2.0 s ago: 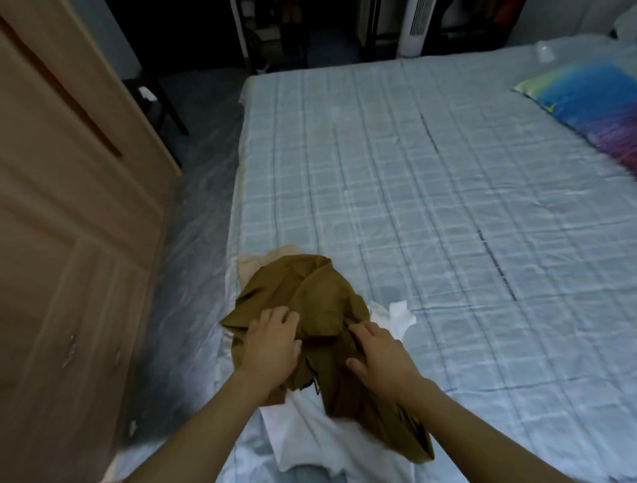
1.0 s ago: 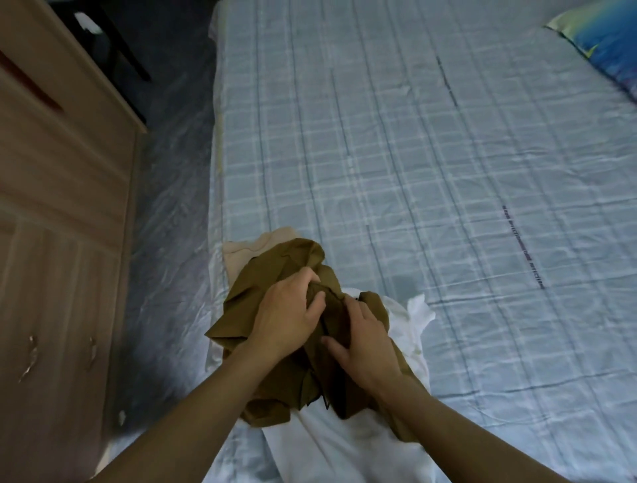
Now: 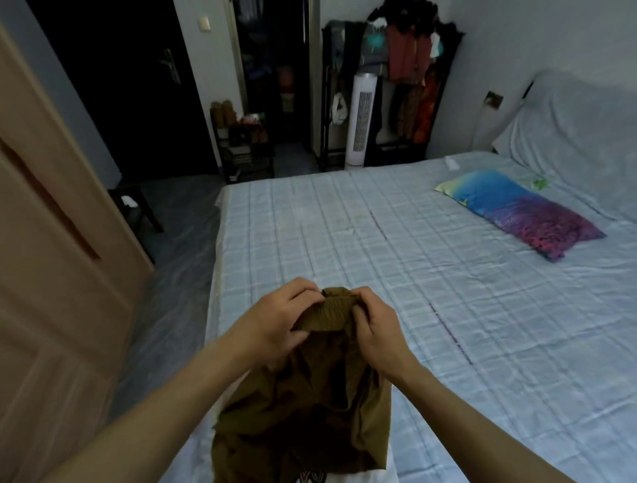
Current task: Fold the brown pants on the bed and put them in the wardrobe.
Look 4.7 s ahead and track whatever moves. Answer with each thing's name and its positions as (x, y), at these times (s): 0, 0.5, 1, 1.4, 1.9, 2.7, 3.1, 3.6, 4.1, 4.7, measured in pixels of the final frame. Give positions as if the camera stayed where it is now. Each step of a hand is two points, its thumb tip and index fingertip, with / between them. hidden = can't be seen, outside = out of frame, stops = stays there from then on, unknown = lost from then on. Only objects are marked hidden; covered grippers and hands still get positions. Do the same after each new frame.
brown pants: (314, 393) (303, 423) (341, 430) (487, 479) outside outside outside outside hidden outside
left hand: (311, 333)/(324, 299) (346, 275)/(334, 279) (382, 253)/(374, 272) (449, 316)/(451, 349) outside outside unknown
right hand: (355, 304)/(344, 305) (343, 362)/(360, 320) (395, 385)/(393, 383) (569, 345)/(569, 344) outside outside outside outside unknown

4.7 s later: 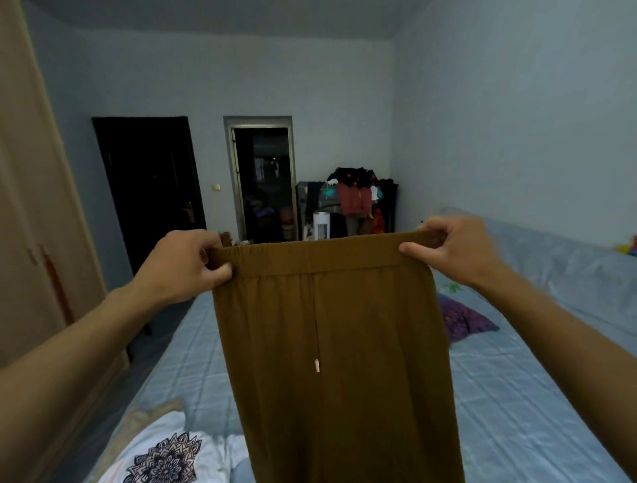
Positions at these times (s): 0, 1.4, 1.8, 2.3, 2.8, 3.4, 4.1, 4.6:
brown pants: (340, 364) (252, 379) (253, 384) (251, 374) (263, 368) (256, 371) (255, 376) (258, 376)
left hand: (232, 267)/(221, 265) (243, 294)/(237, 291) (255, 323)/(269, 300) (227, 343)/(229, 321) (230, 329)/(229, 313) (230, 320)/(225, 285) (223, 316)/(222, 315) (222, 313)/(212, 311)
right hand: (401, 249)/(414, 243) (276, 289)/(277, 292) (251, 306)/(260, 298) (270, 300)/(265, 288) (288, 286)/(283, 274) (294, 292)/(291, 281) stops

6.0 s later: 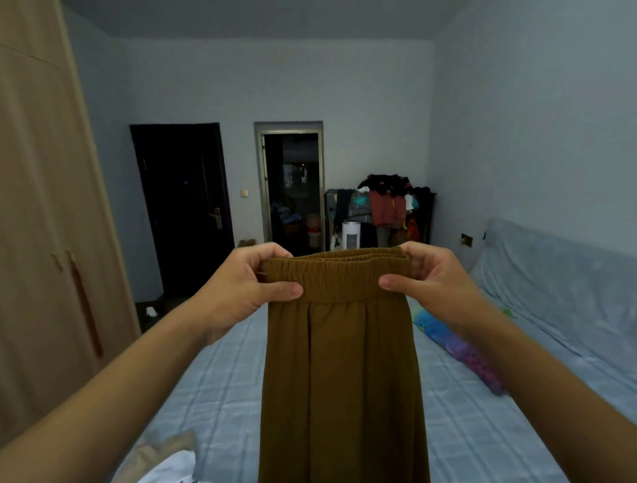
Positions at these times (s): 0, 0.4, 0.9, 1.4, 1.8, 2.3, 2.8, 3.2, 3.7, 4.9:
brown pants: (342, 370) (316, 301) (296, 238) outside outside outside outside outside outside outside
left hand: (302, 291)/(299, 272) (304, 246)/(301, 239) (285, 191)/(280, 183) outside/(289, 472) outside outside outside (310, 465)/(308, 455) (323, 477)/(318, 468) outside/(289, 465)
right hand: (383, 280)/(380, 263) (338, 247)/(339, 242) (329, 192)/(332, 186) (369, 480)/(369, 461) outside outside outside (350, 470)/(350, 466) (349, 482)/(354, 475) outside/(305, 473)

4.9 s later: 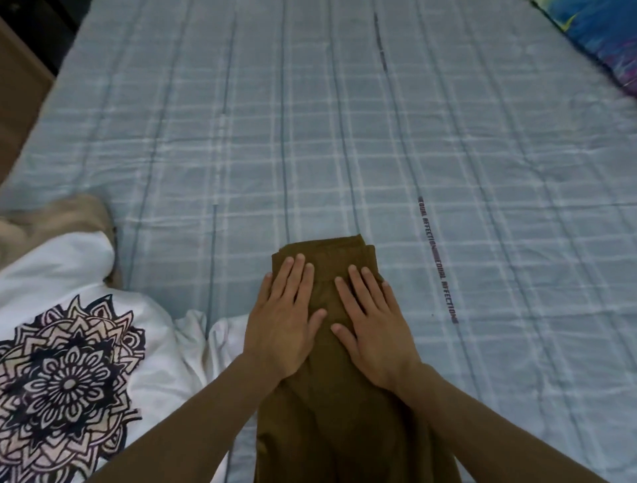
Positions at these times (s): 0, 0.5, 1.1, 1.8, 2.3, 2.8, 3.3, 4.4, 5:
brown pants: (336, 373) (336, 373) (336, 373) (336, 373) (349, 386) (351, 395) (341, 400) (344, 413) (344, 407)
left hand: (324, 306)/(308, 263) (324, 324)/(306, 281) (323, 475)/(312, 417) outside outside outside outside outside outside
right hand: (333, 319)/(341, 277) (342, 335)/(348, 292) outside/(369, 431) outside outside outside outside outside outside

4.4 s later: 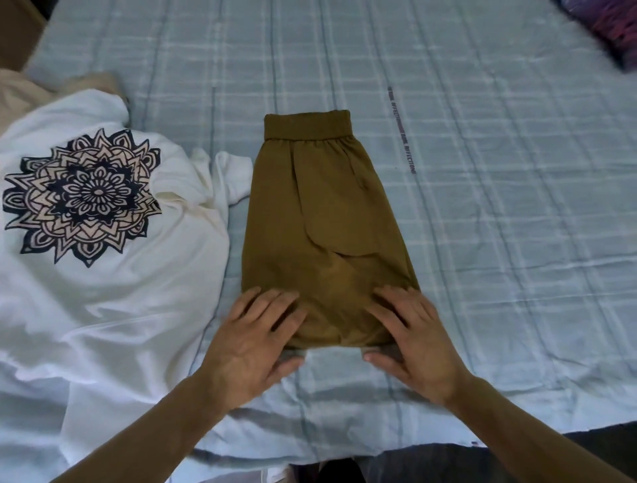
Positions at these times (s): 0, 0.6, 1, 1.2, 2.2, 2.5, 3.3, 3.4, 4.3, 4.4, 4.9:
brown pants: (322, 237) (322, 230) (322, 231) (322, 227) (317, 154) stops
left hand: (302, 357)/(298, 312) (256, 342)/(266, 332) (289, 350)/(290, 295) (273, 343)/(279, 319) (256, 100)/(251, 94) (297, 146)/(293, 127) (301, 217)/(300, 196) (296, 211)/(296, 199) (286, 191)/(285, 197) (284, 192)/(285, 197) (288, 213)/(292, 192)
right hand: (364, 348)/(368, 303) (408, 335)/(407, 332) (378, 341)/(374, 300) (400, 324)/(381, 297) (368, 104)/(372, 106) (314, 148)/(319, 123) (337, 212)/(341, 189) (346, 207)/(348, 196) (375, 194)/(375, 198) (384, 191)/(383, 197) (352, 212)/(352, 184)

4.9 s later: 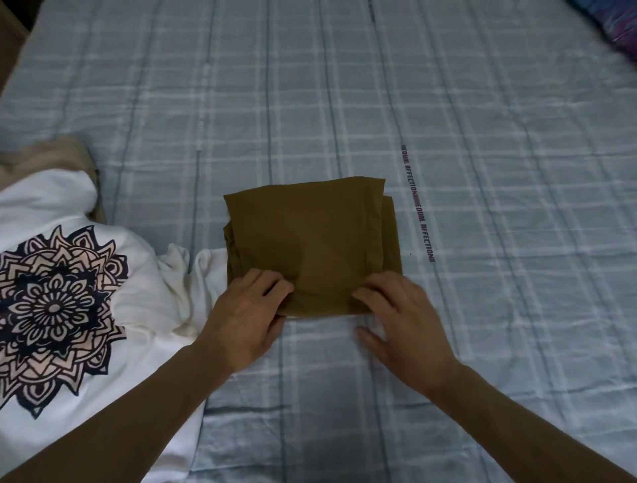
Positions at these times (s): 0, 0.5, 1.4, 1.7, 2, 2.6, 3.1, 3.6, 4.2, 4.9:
left hand: (282, 323)/(287, 295) (276, 297)/(278, 279) unknown
right hand: (359, 328)/(359, 295) (373, 298)/(359, 270) unknown

